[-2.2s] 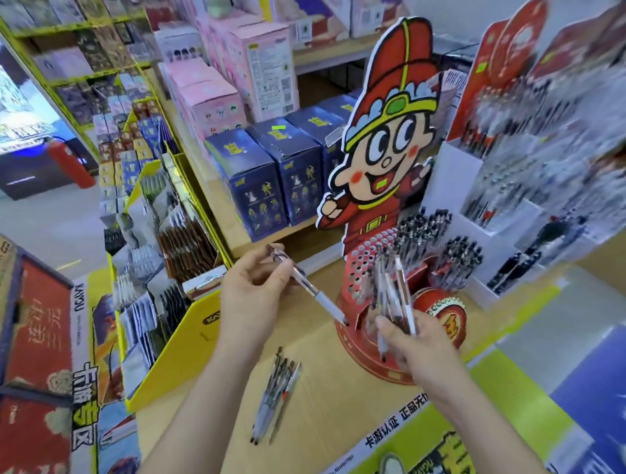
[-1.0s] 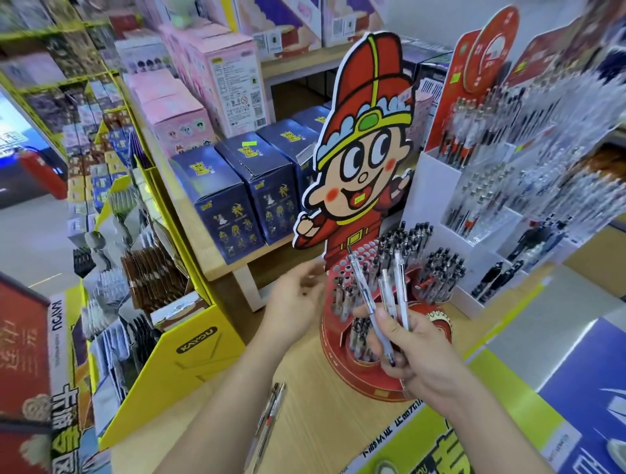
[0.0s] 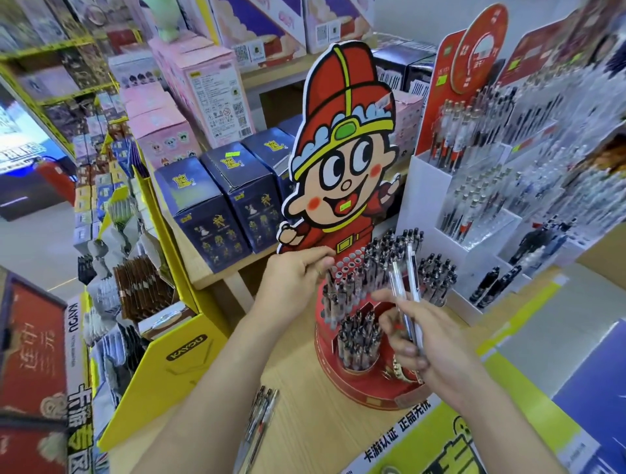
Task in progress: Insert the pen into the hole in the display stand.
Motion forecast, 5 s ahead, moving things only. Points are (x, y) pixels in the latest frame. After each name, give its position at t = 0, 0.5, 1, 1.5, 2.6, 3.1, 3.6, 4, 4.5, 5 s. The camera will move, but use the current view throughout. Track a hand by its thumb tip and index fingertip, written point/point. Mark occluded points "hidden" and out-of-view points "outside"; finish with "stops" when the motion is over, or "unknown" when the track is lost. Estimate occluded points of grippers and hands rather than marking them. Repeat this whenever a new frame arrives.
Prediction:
gel pen with grey grip: (330, 286) (330, 302) hidden hidden hidden hidden hidden hidden hidden hidden
clear pen with white top and red band: (400, 298) (390, 300) (372, 300) (360, 308) (521, 177) (508, 194) (499, 199) (489, 207) hidden hidden
white pen with blue label: (415, 293) (408, 299) (392, 301) (383, 302) (579, 206) (566, 194) (552, 193) (551, 197) (554, 192) (555, 201)
left hand: (327, 258)/(333, 249) (338, 277)/(343, 269) (338, 279)/(345, 268) (344, 274)/(354, 267) (508, 150)/(511, 140) (516, 178)/(508, 168) (508, 179)/(498, 172) (494, 194)/(483, 192) (522, 157)/(517, 156) (550, 163)/(540, 165)
right hand: (390, 301)/(369, 300) (384, 309)/(360, 303) (370, 306)/(342, 308) (375, 292)/(343, 312) (577, 200)/(544, 214) (563, 197)/(544, 200) (551, 196)/(533, 199) (555, 202)/(529, 195) (563, 196)/(538, 198) (550, 189)/(520, 189)

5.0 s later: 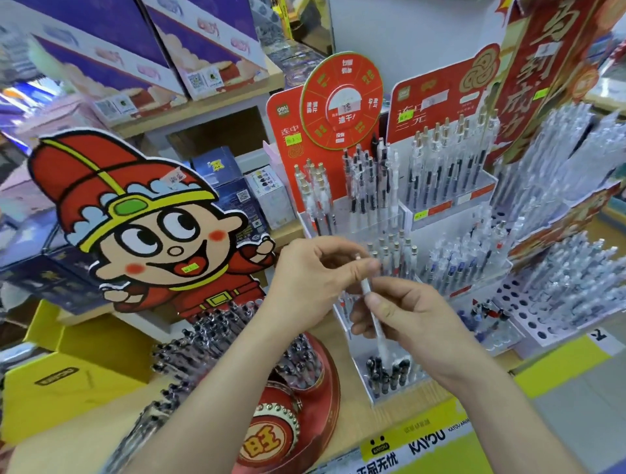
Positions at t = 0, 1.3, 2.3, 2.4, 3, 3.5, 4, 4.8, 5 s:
white pen with blue label: (375, 313) (112, 467) (69, 465) (104, 453) (280, 367) (276, 320) (227, 311) (206, 336) (202, 335)
gel pen with grey grip: hidden (134, 456) (48, 455) (46, 468) (239, 418) (145, 334) (133, 314) (177, 350) (177, 355)
gel pen with grey grip: hidden (138, 455) (53, 463) outside (256, 415) (253, 355) (202, 348) (184, 367) (180, 366)
gel pen with grey grip: hidden (140, 455) (57, 468) outside (263, 415) (267, 361) (214, 350) (195, 371) (190, 369)
clear pen with white top and red band: hidden (144, 449) (92, 462) (116, 451) (285, 371) (278, 329) (226, 322) (213, 343) (212, 345)
left hand: (376, 262)/(370, 262) (122, 461)/(122, 465) (31, 457)/(61, 442) (41, 459)/(77, 428) (241, 374)/(245, 329) (107, 315)/(83, 280) (110, 312)/(88, 290) (164, 335)/(171, 329) (165, 338)/(173, 336)
right hand: (368, 296)/(347, 286) (104, 440)/(89, 445) (56, 423)/(32, 459) (54, 431)/(88, 427) (237, 357)/(241, 363) (236, 308)/(248, 320) (195, 299)/(203, 306) (173, 326)/(188, 341) (170, 330)/(180, 344)

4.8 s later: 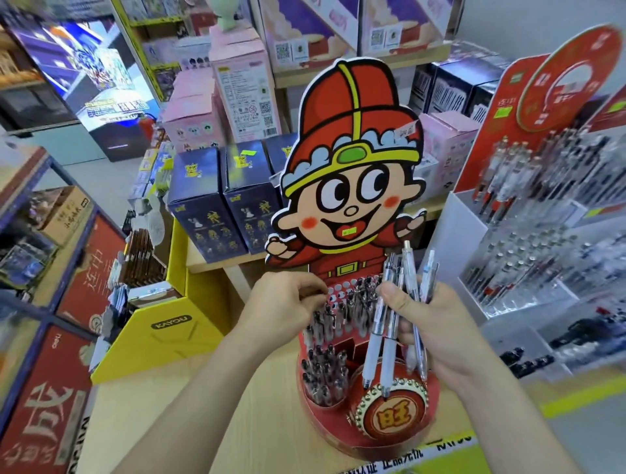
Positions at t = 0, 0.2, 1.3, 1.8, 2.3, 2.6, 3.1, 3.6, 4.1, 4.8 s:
white pen with blue label: (424, 298) (424, 296) (431, 283) (463, 289) (453, 299) (452, 299) (443, 312) (432, 315) (460, 300) (486, 286)
gel pen with grey grip: (377, 327) (374, 325) (350, 286) (334, 293) (345, 307) (344, 306) (343, 308) hidden hidden hidden
gel pen with grey grip: (391, 332) (387, 330) (395, 315) (419, 321) (415, 329) (403, 335) (392, 328) (386, 331) (353, 288) (334, 256)
clear pen with white top and red band: (414, 308) (413, 309) (420, 293) (450, 300) (443, 311) (440, 311) (435, 315) (427, 318) (447, 306) (469, 298)
left hand: (324, 293)/(329, 289) (325, 297)/(330, 296) (326, 234)/(333, 228) (334, 270)/(337, 261) (342, 290)/(348, 280) (339, 286)/(349, 283) (343, 294)/(350, 289) (345, 270)/(350, 264) (325, 230)/(335, 229) (309, 217)/(322, 214)
right hand: (380, 284)/(394, 301) (376, 287)/(396, 303) (383, 274)/(376, 280) (415, 269)/(405, 268) (408, 287)/(397, 289) (399, 296)/(397, 276) (395, 298)/(388, 290) (388, 301)/(386, 298) (428, 267)/(408, 278) (459, 256)/(431, 247)

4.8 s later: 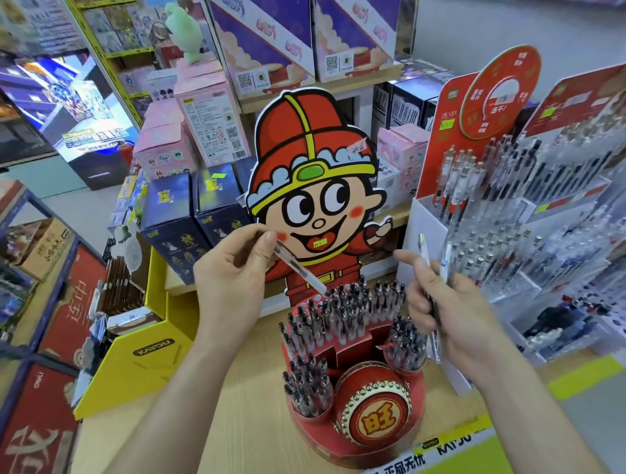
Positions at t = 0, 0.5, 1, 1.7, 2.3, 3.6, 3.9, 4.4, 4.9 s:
white pen with blue label: (443, 283) (431, 284) (422, 299) (380, 278) (379, 290) (378, 311) (481, 314) (625, 277) (604, 270)
gel pen with grey grip: (298, 268) (310, 293) (313, 295) (305, 306) (313, 303) hidden hidden hidden hidden
clear pen with white top and red band: (429, 296) (414, 297) (396, 297) (360, 288) (352, 295) (343, 287) (422, 269) (498, 262) (474, 274)
left hand: (273, 233)/(283, 229) (312, 276)/(317, 269) (306, 274)/(312, 269) (309, 283)/(319, 275) (304, 289)/(320, 280) (310, 230)/(316, 239) (421, 219)/(416, 218) (539, 233)/(530, 231) (510, 258)/(495, 256)
right hand: (416, 258)/(393, 252) (398, 275)/(379, 269) (384, 284)/(372, 274) (340, 271)/(340, 268) (342, 280)/(333, 271) (378, 275)/(345, 271) (472, 282)/(441, 274) (621, 255)/(617, 245) (605, 255)/(591, 244)

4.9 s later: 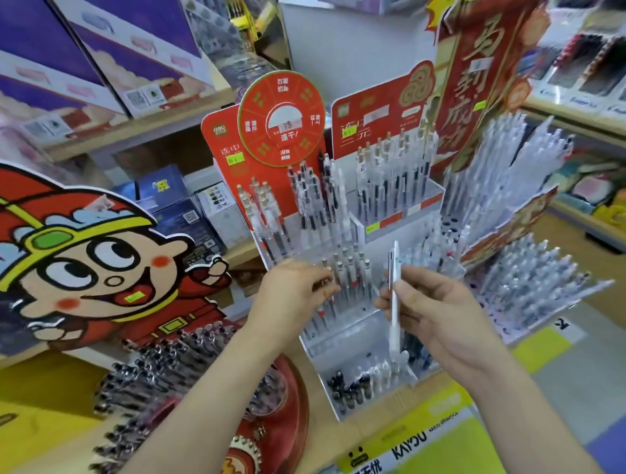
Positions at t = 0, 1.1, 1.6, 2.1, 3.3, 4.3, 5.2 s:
white pen with blue label: (395, 301) (418, 304) (418, 317) (397, 346) (515, 276) (501, 293) (506, 294)
clear pen with white top and red band: (321, 303) (305, 305) (302, 316) (302, 316) hidden hidden hidden
left hand: (337, 288)/(325, 286) (304, 281)/(312, 274) (305, 293)/(310, 266) (302, 292)/(312, 263) (506, 251)/(512, 251) (481, 282)/(498, 274) (498, 286)/(505, 270)
right hand: (393, 286)/(388, 272) (400, 285)/(384, 268) (402, 295)/(385, 286) (386, 306)/(365, 313) outside/(613, 330) (522, 315)/(520, 305) (521, 311)/(521, 298)

